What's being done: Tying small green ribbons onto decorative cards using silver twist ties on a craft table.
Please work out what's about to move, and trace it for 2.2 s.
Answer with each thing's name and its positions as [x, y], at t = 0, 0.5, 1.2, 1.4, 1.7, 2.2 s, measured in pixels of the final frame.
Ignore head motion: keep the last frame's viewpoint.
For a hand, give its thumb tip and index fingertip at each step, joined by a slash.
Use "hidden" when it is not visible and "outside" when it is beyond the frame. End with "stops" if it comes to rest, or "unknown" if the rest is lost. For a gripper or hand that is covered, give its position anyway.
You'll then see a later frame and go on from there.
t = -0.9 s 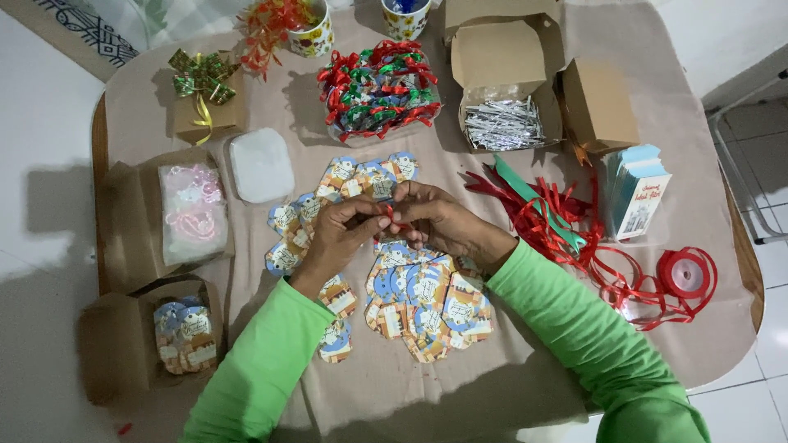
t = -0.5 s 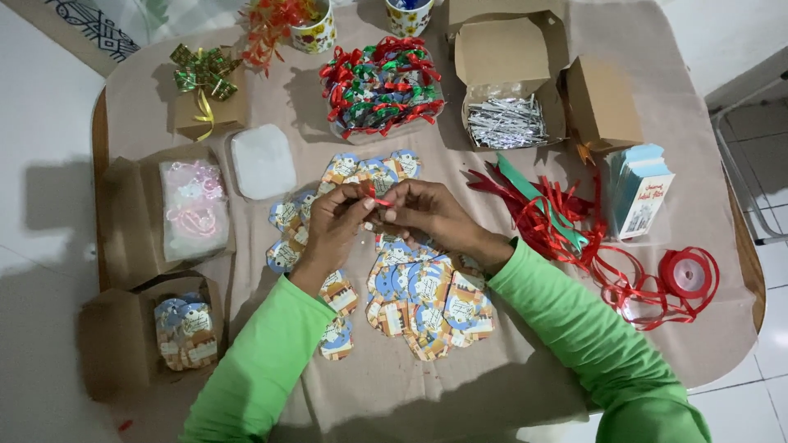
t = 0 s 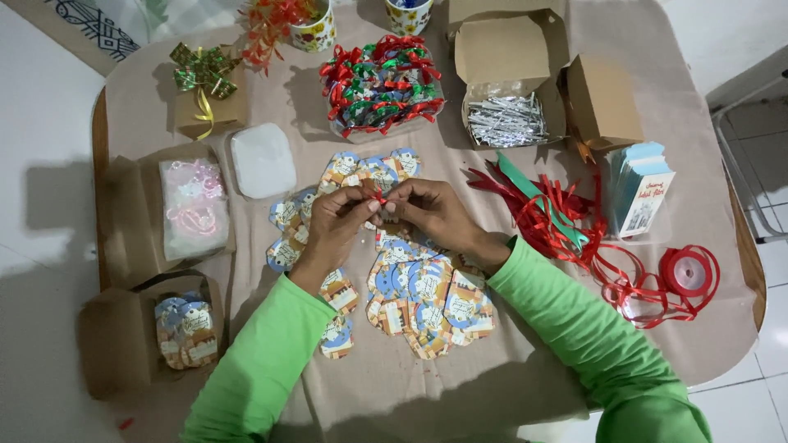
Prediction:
small red ribbon bow: [379, 199] [388, 209] [390, 214] [394, 218] [397, 217] [395, 208]
left hand: [377, 204]/[375, 199] [392, 217]/[391, 214] [392, 219]/[392, 215] [390, 219]/[394, 211] [389, 218]/[395, 205] [388, 212]/[392, 200]
right hand: [384, 204]/[379, 202] [395, 192]/[391, 201] [390, 213]/[401, 215] [392, 217]/[396, 210] [394, 215]/[396, 202] [395, 230]/[387, 200]

